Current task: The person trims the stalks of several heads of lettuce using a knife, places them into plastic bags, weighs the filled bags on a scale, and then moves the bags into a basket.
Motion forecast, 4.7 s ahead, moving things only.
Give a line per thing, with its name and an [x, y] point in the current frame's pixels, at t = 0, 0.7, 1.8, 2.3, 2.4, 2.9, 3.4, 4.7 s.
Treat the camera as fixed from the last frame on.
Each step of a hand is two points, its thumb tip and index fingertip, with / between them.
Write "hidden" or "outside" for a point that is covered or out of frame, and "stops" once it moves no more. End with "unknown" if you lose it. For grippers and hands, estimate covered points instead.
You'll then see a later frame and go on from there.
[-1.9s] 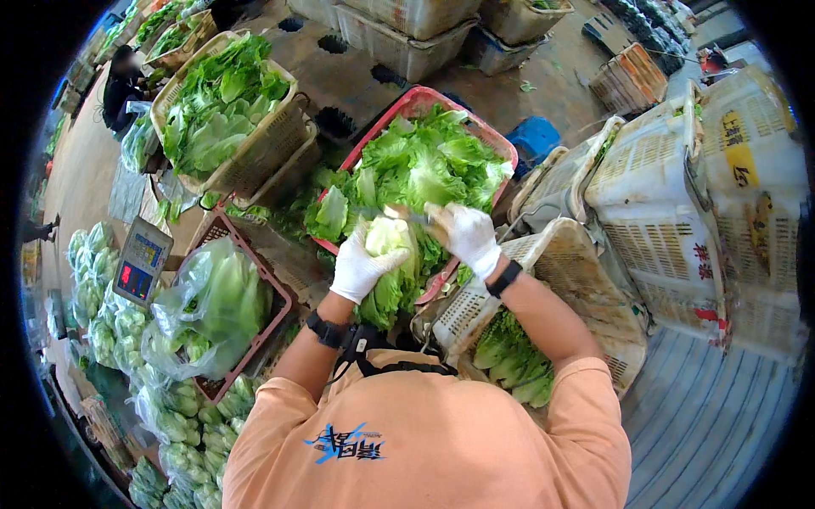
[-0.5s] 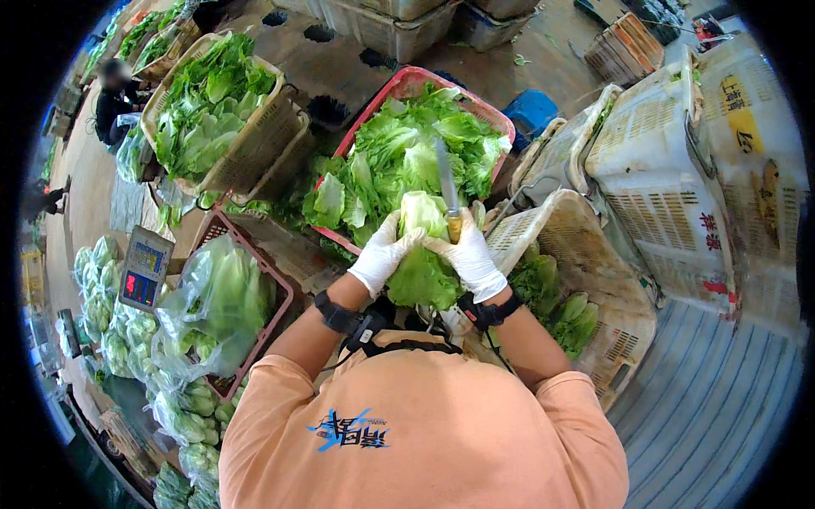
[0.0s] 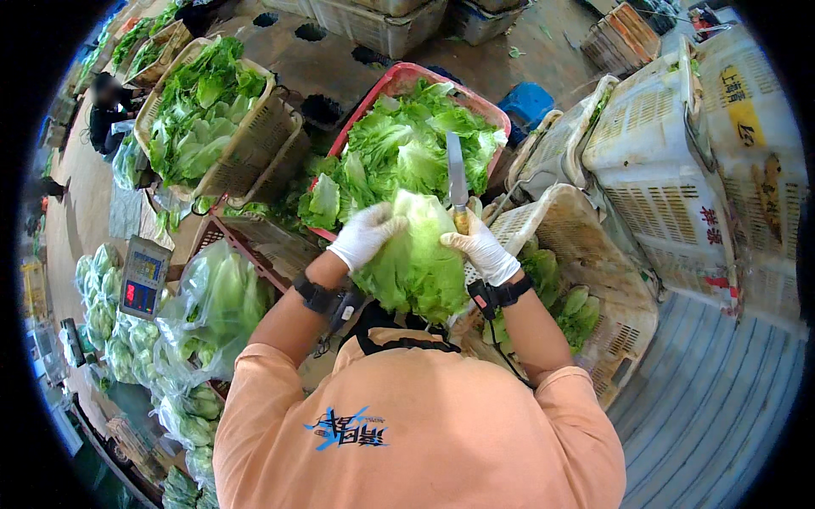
head of romaine lettuce: [415, 257] [437, 251] [433, 269] [453, 283] [461, 279] [407, 246] [397, 245] [367, 211]
knife with a yellowish handle: [457, 181] [470, 170] [450, 182] [435, 188] [446, 180] [462, 162] [442, 201] [407, 206]
loose outer lettuce leaf: hidden hidden hidden [377, 254] [372, 230] hidden hidden hidden
left hand: [405, 221]/[404, 213] [422, 209]/[428, 196] [426, 219]/[425, 213] [411, 218]/[406, 219] [400, 210]/[398, 200] [372, 207]/[417, 209] [364, 214]/[401, 209] [324, 194]/[336, 179]
right hand: [439, 238]/[441, 214] [465, 215]/[449, 197] [441, 237]/[439, 213] [459, 237]/[429, 224] [473, 235]/[432, 226] [446, 198]/[445, 196] [415, 247]/[425, 233] [407, 234]/[427, 229]

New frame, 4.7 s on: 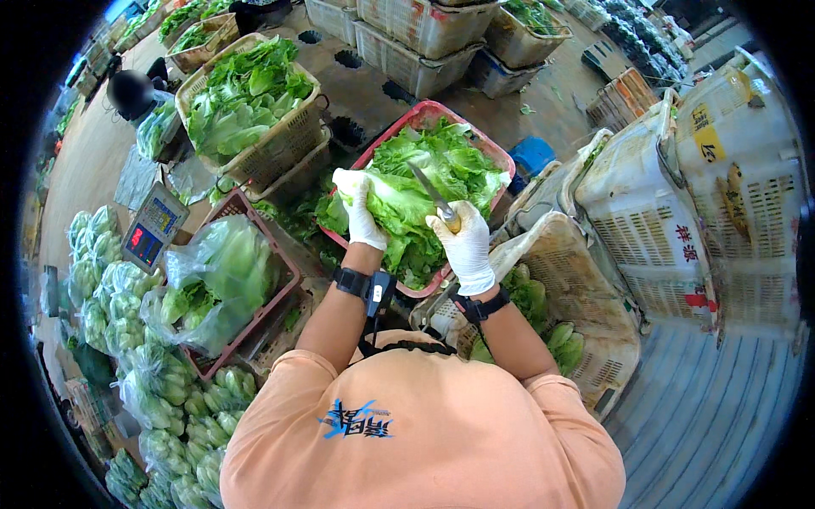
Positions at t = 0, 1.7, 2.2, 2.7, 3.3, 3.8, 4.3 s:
head of romaine lettuce: [392, 206] [360, 214] [379, 237] [403, 255] [414, 255] [421, 250] [422, 262]
knife with a yellowish handle: [434, 196] [434, 186] [431, 194] [401, 218] [443, 201] [482, 179] [440, 167]
left hand: [361, 181]/[369, 176] [338, 191]/[326, 189] [364, 210]/[365, 190] [421, 249]/[409, 215] [415, 228]/[403, 201] [406, 250]/[422, 237] [417, 277]/[407, 230]
right hand: [431, 219]/[447, 218] [429, 216]/[445, 209] [445, 215]/[453, 204] [437, 233]/[436, 217] [427, 243]/[431, 232] [456, 218]/[460, 209] [430, 205]/[448, 194]

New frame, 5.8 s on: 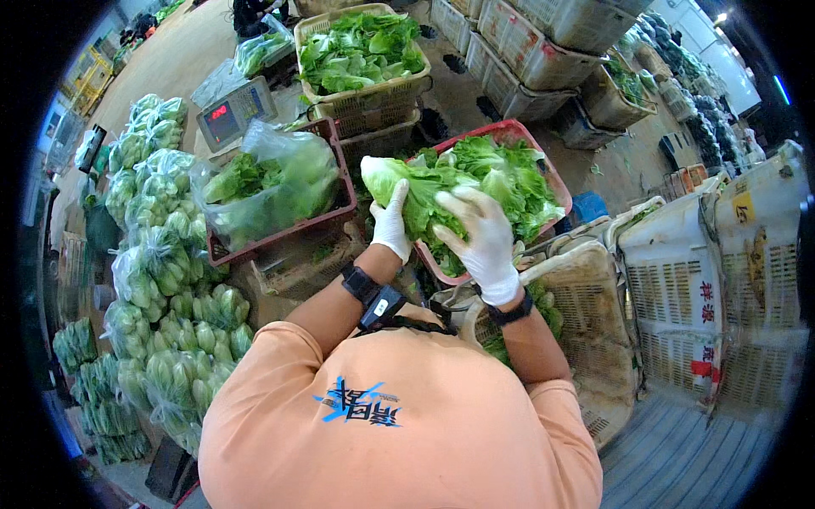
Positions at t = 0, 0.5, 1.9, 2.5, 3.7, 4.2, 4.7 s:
head of romaine lettuce: [414, 191] [387, 182] [372, 182] [374, 175] [207, 176] stops
clear plastic bag filled with lettuce: [267, 182] [267, 182] [267, 182] [267, 182] [235, 189] [225, 182] [229, 175]
left hand: [403, 183]/[390, 187] [351, 163]/[380, 163] [351, 160]/[378, 159] [334, 178]/[327, 148] [180, 232]/[174, 215] [163, 229]/[147, 229] [169, 231]/[178, 226]
right hand: [447, 228]/[452, 206] [500, 232]/[504, 221] [402, 187]/[424, 163] [382, 211]/[397, 175] [259, 207]/[252, 201] [238, 191]/[251, 149] [334, 96]/[314, 107]

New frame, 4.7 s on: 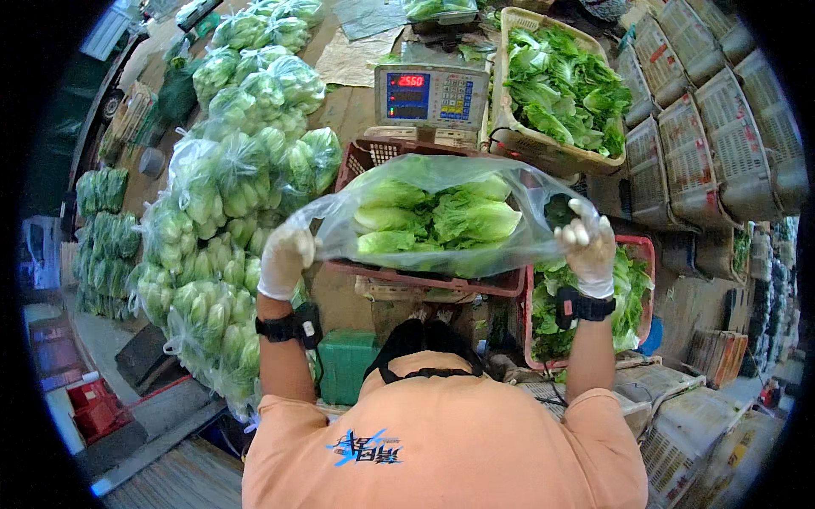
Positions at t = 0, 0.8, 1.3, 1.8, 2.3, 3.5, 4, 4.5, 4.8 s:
clear plastic bag filled with lettuce: [430, 219] [422, 183] [433, 209] [435, 205] [435, 191] [419, 214] [422, 217] [408, 220] [419, 214]
left hand: [299, 231]/[317, 231] [470, 232]/[463, 221] [380, 223]/[370, 229] [350, 222]/[345, 241] [460, 212]/[478, 173] [419, 256]/[415, 267] [415, 289]/[412, 301] [461, 205]/[452, 183] [419, 146]/[437, 151]
right hand: [596, 215]/[567, 204] [465, 240]/[437, 197] [503, 251]/[507, 251] [522, 222]/[523, 237] [446, 244]/[435, 213] [477, 153]/[470, 157] [470, 150]/[467, 152] [470, 189]/[458, 187] [538, 230]/[529, 218]

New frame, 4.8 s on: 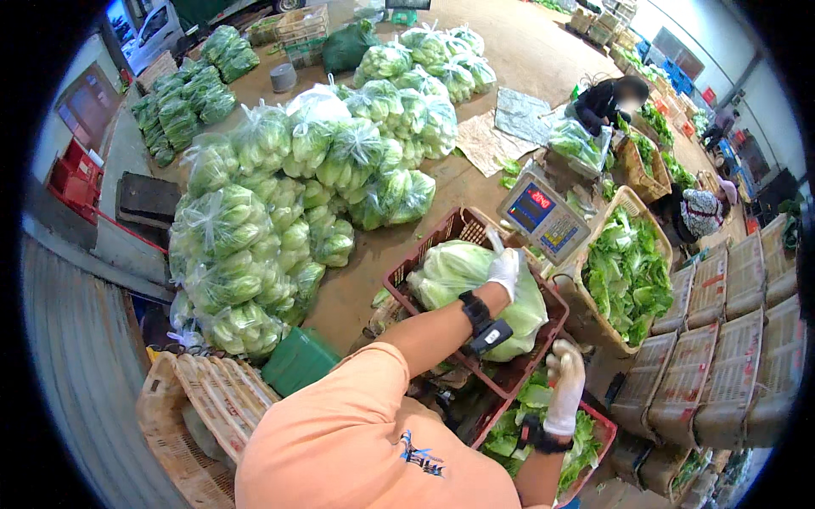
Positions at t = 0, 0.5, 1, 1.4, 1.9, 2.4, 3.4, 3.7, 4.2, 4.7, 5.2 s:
clear plastic bag filled with lettuce: [474, 295] [502, 273] [357, 178] [354, 89] [363, 98] [363, 98] hidden hidden hidden hidden hidden
left hand: [513, 248]/[521, 261] [468, 141]/[474, 157] [359, 66]/[360, 68] [344, 56]/[348, 60] [375, 108]/[376, 112] [321, 123]/[307, 121] [438, 430]/[422, 414] [457, 497]/[452, 487] [437, 507]/[438, 504] outside outside
right hand: [564, 354]/[561, 344] [589, 368]/[568, 342] [415, 217]/[410, 213] [378, 186]/[377, 188] [378, 294]/[382, 299] [393, 280]/[399, 276] outside outside [267, 465]/[262, 458] [269, 485]/[263, 484] outside

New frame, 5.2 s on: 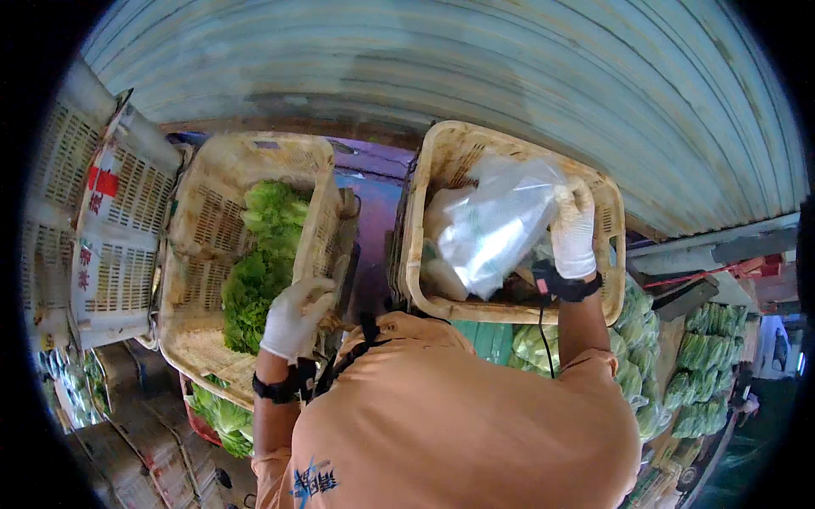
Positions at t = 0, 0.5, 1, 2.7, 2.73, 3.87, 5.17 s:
empty clear plastic bag: [497, 223] [246, 246] [214, 400] outside outside outside outside
left hand: [328, 304]/[325, 285] [190, 320]/[185, 297] [267, 455]/[262, 457] outside outside outside outside
right hand: [540, 191]/[546, 199] [351, 287]/[324, 220] [282, 336]/[231, 304] outside outside outside outside

